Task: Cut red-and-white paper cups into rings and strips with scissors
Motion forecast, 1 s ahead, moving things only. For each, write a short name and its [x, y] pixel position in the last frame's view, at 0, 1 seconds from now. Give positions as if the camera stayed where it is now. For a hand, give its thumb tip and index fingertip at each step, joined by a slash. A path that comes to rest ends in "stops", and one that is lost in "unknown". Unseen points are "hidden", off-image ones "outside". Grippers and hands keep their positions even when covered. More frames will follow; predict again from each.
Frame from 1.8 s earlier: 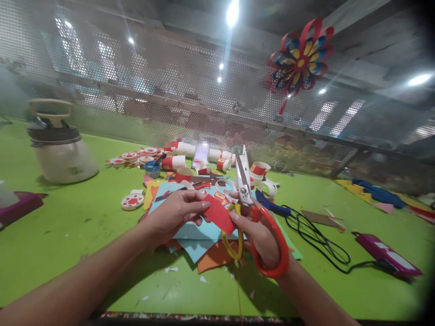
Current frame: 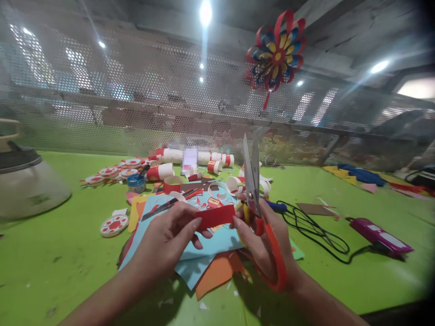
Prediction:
scissors with red and yellow handles: [254, 206] [287, 212]
red paper piece with white back: [215, 216] [228, 235]
left hand: [205, 223]/[202, 222] [187, 258]/[221, 250]
right hand: [236, 218]/[238, 200] [251, 226]/[262, 198]

